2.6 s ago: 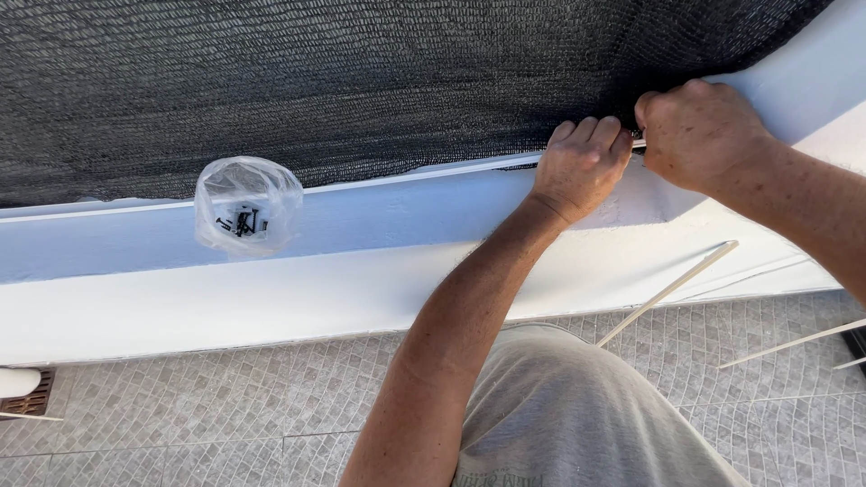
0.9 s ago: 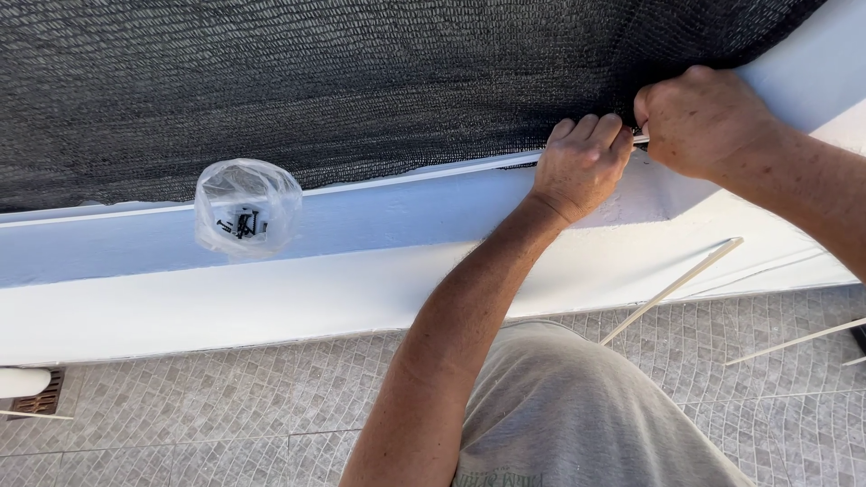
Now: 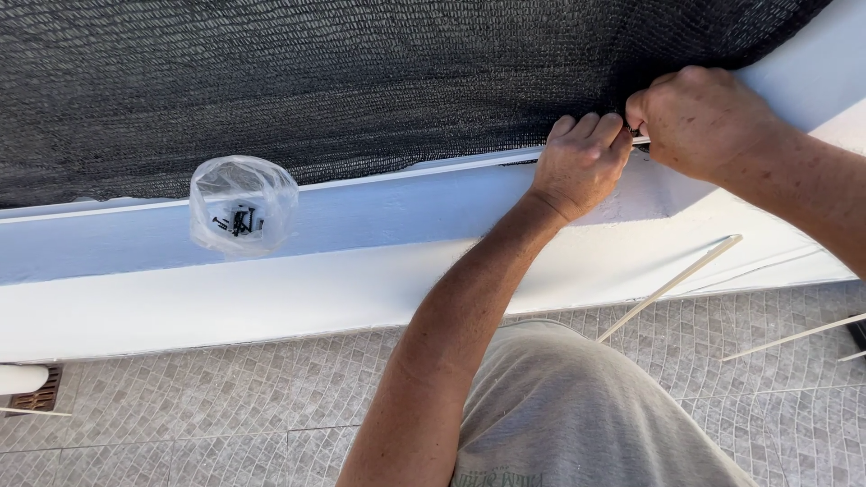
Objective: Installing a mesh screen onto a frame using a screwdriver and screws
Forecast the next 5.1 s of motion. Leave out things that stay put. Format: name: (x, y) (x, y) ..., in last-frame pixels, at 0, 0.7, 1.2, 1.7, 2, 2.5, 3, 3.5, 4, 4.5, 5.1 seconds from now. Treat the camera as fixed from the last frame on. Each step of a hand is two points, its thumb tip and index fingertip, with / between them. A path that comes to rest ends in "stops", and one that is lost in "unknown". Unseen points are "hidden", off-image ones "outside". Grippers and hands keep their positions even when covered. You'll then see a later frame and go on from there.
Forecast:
left hand: (612, 136)/(614, 148) (612, 131)/(617, 144) (614, 131)/(616, 145) (612, 130)/(615, 143) (620, 133)/(619, 144) (623, 129)/(626, 130) (624, 129)/(625, 131) (621, 128)/(625, 134) stops
right hand: (663, 134)/(640, 132) (670, 127)/(663, 133) (665, 130)/(638, 133) (661, 131)/(656, 139) (648, 131)/(661, 142) (652, 129)/(662, 145) (662, 125)/(645, 135) (663, 132)/(632, 137) (661, 131)/(647, 138) (665, 138)/(642, 144) (649, 134)/(652, 140)

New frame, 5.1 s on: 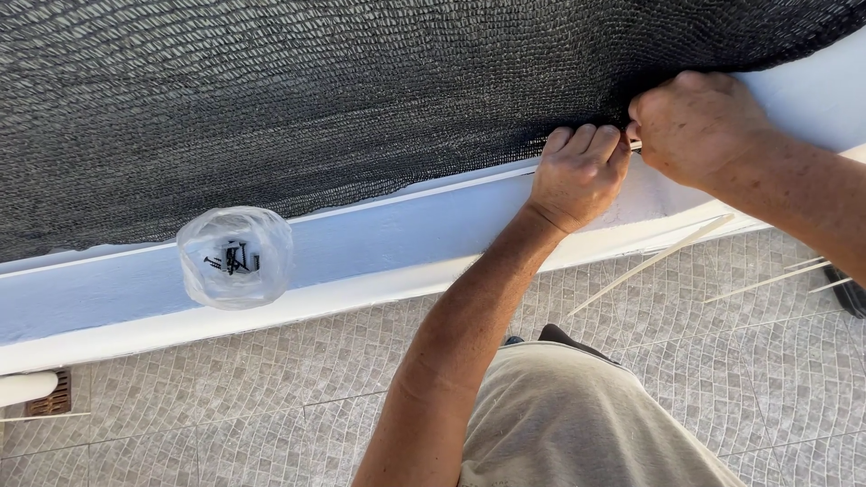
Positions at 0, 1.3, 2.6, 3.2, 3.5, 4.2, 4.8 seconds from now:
left hand: (616, 142)/(617, 147) (620, 140)/(620, 141) (621, 138)/(618, 146) (616, 143)/(620, 141) (618, 140)/(614, 152) (597, 147)/(597, 144) (587, 137)/(586, 143)

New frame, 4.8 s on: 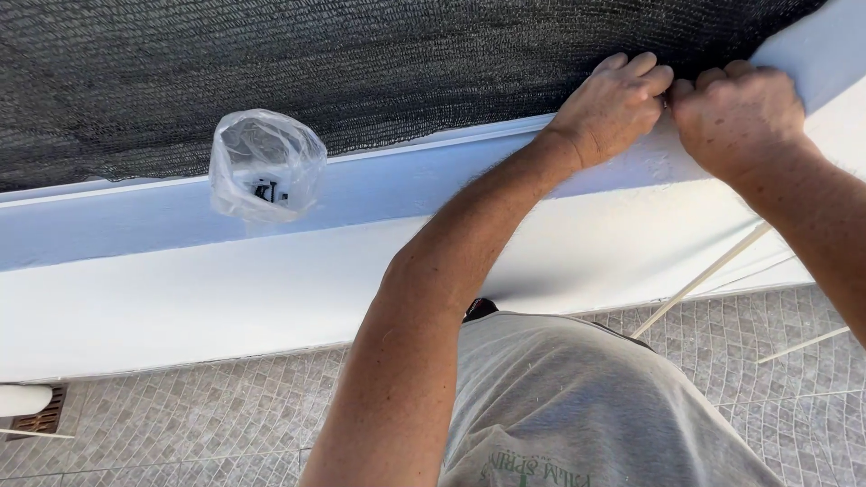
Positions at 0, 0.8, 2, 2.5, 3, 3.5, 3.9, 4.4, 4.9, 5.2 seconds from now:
left hand: (645, 105)/(643, 113) (651, 111)/(639, 125) (649, 98)/(642, 114) (645, 117)/(643, 123) (636, 133)/(641, 139) (630, 124)/(642, 112) (633, 129)/(649, 98) (624, 153)/(627, 127) (642, 131)/(640, 109) (643, 131)/(641, 112)
right hand: (707, 108)/(701, 110) (696, 101)/(690, 114) (691, 100)/(693, 113) (684, 96)/(693, 115) (674, 109)/(686, 118) (678, 103)/(691, 119) (646, 334)/(652, 341) (630, 399)/(630, 394) outside (722, 477)/(710, 479)

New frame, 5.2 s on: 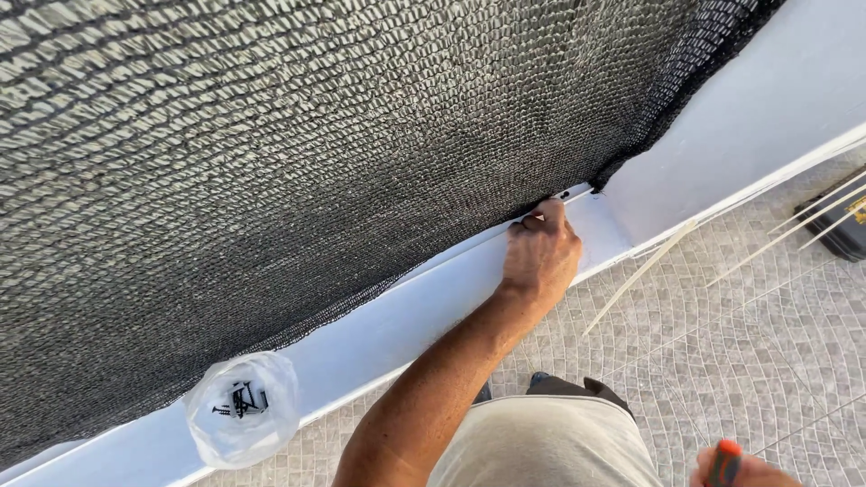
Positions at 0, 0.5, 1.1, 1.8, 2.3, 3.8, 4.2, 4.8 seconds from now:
orange and black screwdriver: (724, 464) (651, 230) (596, 175) (592, 177) (579, 178) (569, 185) stops
right hand: (696, 466)/(688, 468) (630, 249)/(656, 208) (600, 192)/(604, 156) (596, 191)/(599, 157) (603, 187)/(586, 152) (573, 191)/(578, 159) (575, 190)/(581, 167) (579, 184)/(584, 168)

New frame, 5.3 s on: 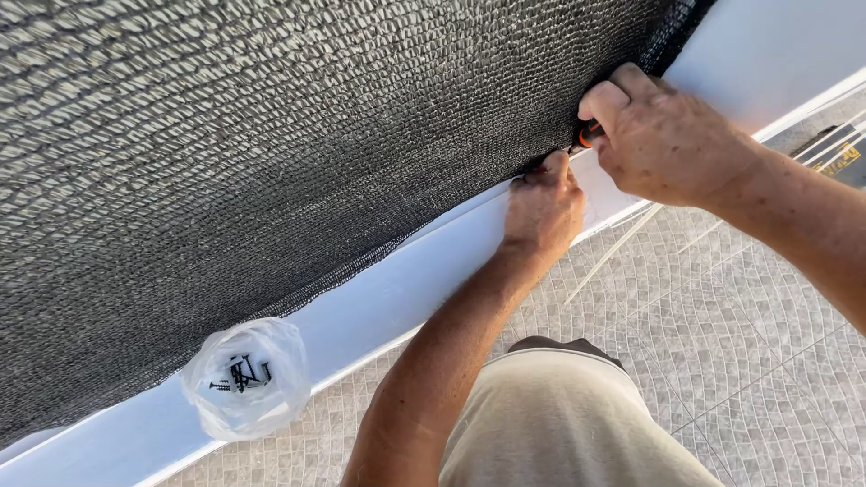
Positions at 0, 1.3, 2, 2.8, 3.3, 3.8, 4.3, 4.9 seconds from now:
left hand: (560, 192)/(549, 173) (557, 190)/(549, 175) (557, 190)/(551, 177) (560, 193)/(550, 179) (560, 192)/(552, 180) (564, 190)/(556, 179) (575, 194)/(560, 177) (572, 188)/(557, 145)
right hand: (598, 134)/(603, 108) (593, 135)/(632, 100) (590, 138)/(633, 111) (592, 133)/(632, 114) (621, 124)/(619, 120) (610, 139)/(655, 139) (594, 122)/(636, 110) (608, 138)/(645, 120)

